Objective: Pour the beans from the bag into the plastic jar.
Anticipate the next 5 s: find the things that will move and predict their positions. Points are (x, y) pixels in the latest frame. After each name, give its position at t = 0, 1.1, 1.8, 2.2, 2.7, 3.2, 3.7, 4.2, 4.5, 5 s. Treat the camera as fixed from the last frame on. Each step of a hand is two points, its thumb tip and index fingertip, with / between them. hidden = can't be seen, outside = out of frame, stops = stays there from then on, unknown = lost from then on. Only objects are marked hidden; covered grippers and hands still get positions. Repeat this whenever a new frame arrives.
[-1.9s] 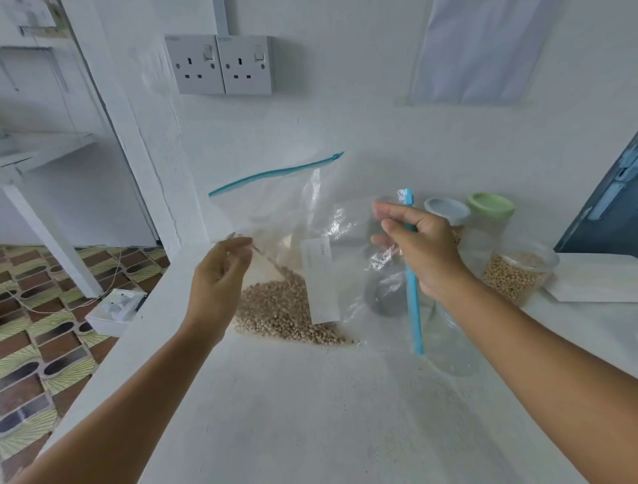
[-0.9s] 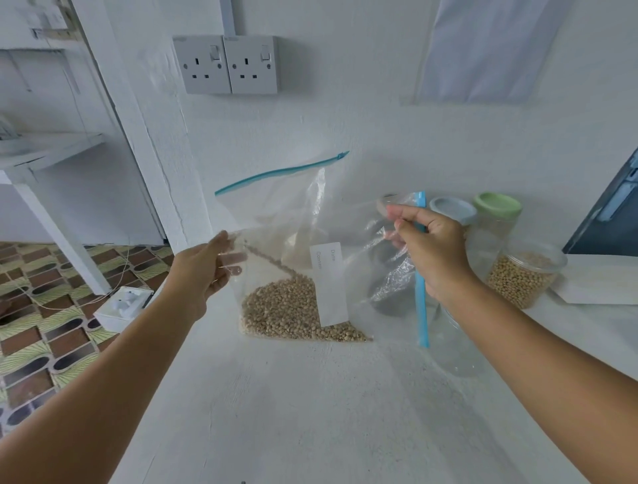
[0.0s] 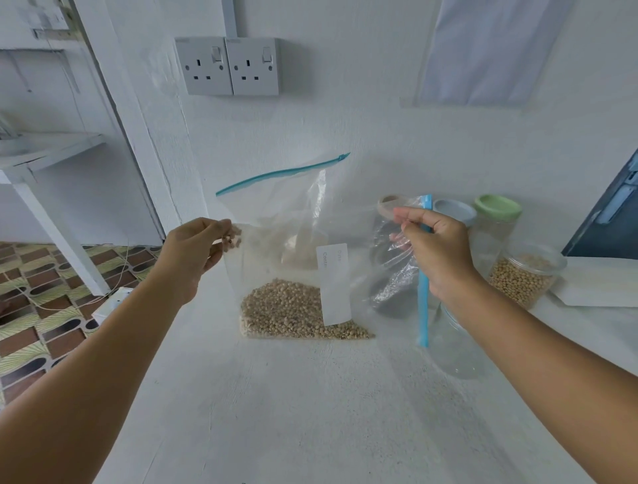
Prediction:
clear zip bag of beans with white label: (330, 273) (328, 275) (329, 276) (329, 277) (328, 278) (328, 278) (325, 278) (296, 288) (294, 290) (292, 282)
left hand: (230, 224)/(231, 231) (232, 216)/(231, 237) (227, 245)/(234, 254) (225, 228)/(230, 245) (227, 230)/(233, 247) (230, 256)/(230, 260) (255, 267)/(255, 255) (220, 274)/(229, 260) (229, 288)/(235, 275) (224, 281)/(224, 264)
right hand: (406, 224)/(396, 209) (402, 224)/(393, 209) (403, 228)/(393, 210) (402, 227)/(393, 211) (402, 227)/(392, 211) (399, 227)/(390, 212) (399, 227)/(388, 214) (365, 243)/(360, 228) (362, 279)/(349, 263) (354, 273)/(352, 256)

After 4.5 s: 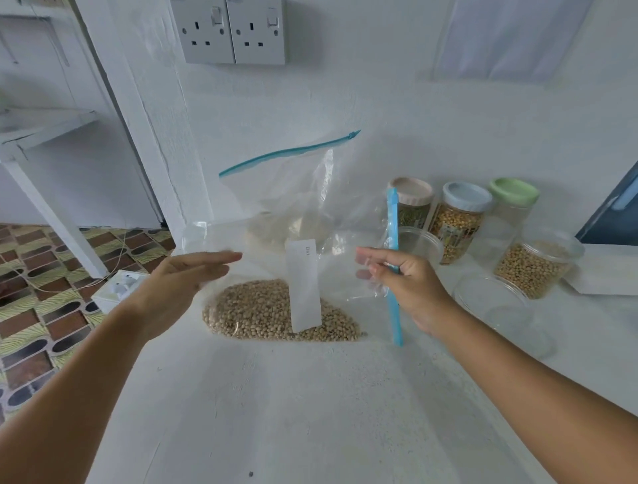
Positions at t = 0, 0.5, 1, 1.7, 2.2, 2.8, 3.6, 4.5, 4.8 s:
clear zip bag of beans with white label: (301, 275) (299, 268) (299, 220) (370, 162) (419, 166) (434, 165) stops
left hand: (233, 273)/(239, 259) (227, 265)/(227, 248) (216, 204)/(214, 190) (284, 120)/(284, 106) (343, 110)/(344, 97) (377, 86)/(372, 73) (384, 75)/(382, 63) (385, 83)/(374, 61) (384, 81)/(373, 60)
right hand: (372, 265)/(359, 248) (364, 258)/(362, 240) (375, 213)/(374, 195) (458, 165)/(461, 143) (504, 178)/(504, 157) (516, 182)/(513, 165) (513, 189)/(511, 170) stops

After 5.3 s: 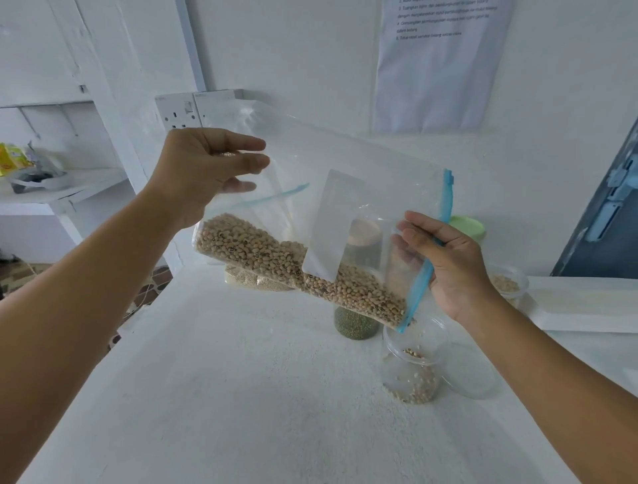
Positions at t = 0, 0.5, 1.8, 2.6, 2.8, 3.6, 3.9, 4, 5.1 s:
left hand: (264, 163)/(259, 146) (264, 159)/(260, 143) (270, 158)/(267, 143) (269, 158)/(265, 142) (270, 158)/(266, 141) (274, 154)/(271, 137) (272, 146)/(268, 131) (272, 149)/(269, 134) (274, 155)/(271, 139)

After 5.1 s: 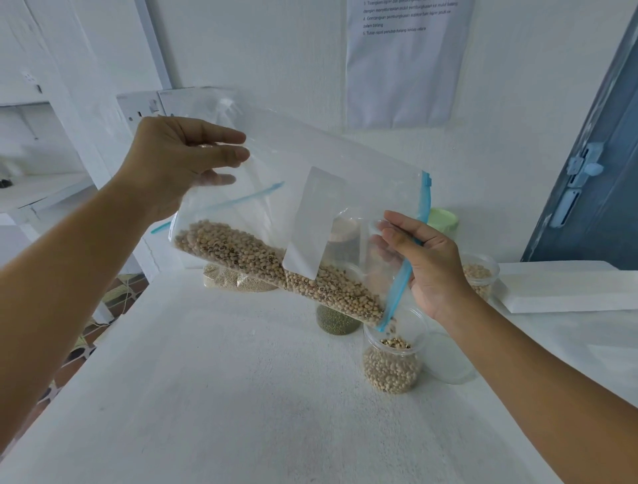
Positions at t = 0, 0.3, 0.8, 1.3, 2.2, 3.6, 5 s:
left hand: (243, 154)/(239, 137) (245, 158)/(241, 141) (248, 153)/(245, 137) (253, 150)/(250, 134) (246, 147)/(243, 131) (251, 144)/(248, 128) (257, 143)/(254, 126)

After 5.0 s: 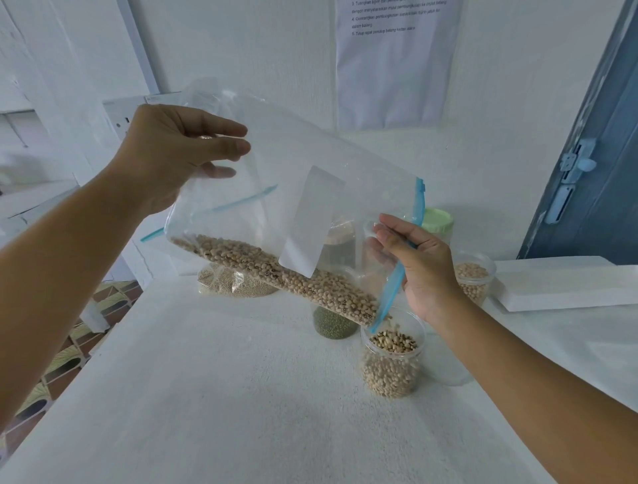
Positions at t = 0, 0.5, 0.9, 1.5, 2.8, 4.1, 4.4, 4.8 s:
left hand: (245, 147)/(242, 130) (247, 145)/(245, 128) (247, 144)/(246, 128) (248, 145)/(246, 128) (255, 139)/(252, 121) (267, 139)/(266, 120) stops

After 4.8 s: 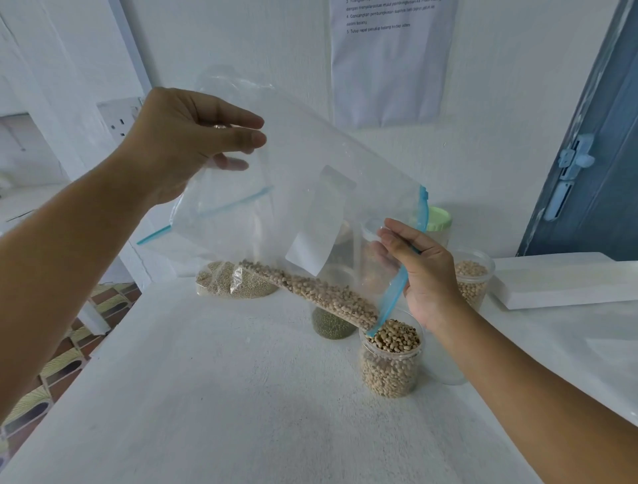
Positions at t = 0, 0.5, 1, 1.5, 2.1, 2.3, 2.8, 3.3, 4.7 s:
clear zip bag of beans with white label: (303, 209) (304, 206) (305, 205) (309, 203) (322, 201) (326, 201) (319, 202) (331, 220) (333, 232)
left hand: (261, 139)/(258, 122) (263, 135)/(263, 117) (265, 134)/(265, 116) (272, 130)/(271, 113) (289, 124)/(284, 109) (294, 124)/(290, 109) (281, 130)/(279, 115) (253, 211)/(282, 165) (318, 285)/(321, 287)
right hand: (384, 238)/(386, 225) (385, 237)/(386, 224) (386, 235)/(387, 224) (390, 236)/(392, 222) (402, 236)/(405, 222) (406, 236)/(409, 222) (398, 237)/(400, 223) (409, 251)/(411, 235) (401, 268)/(393, 249)

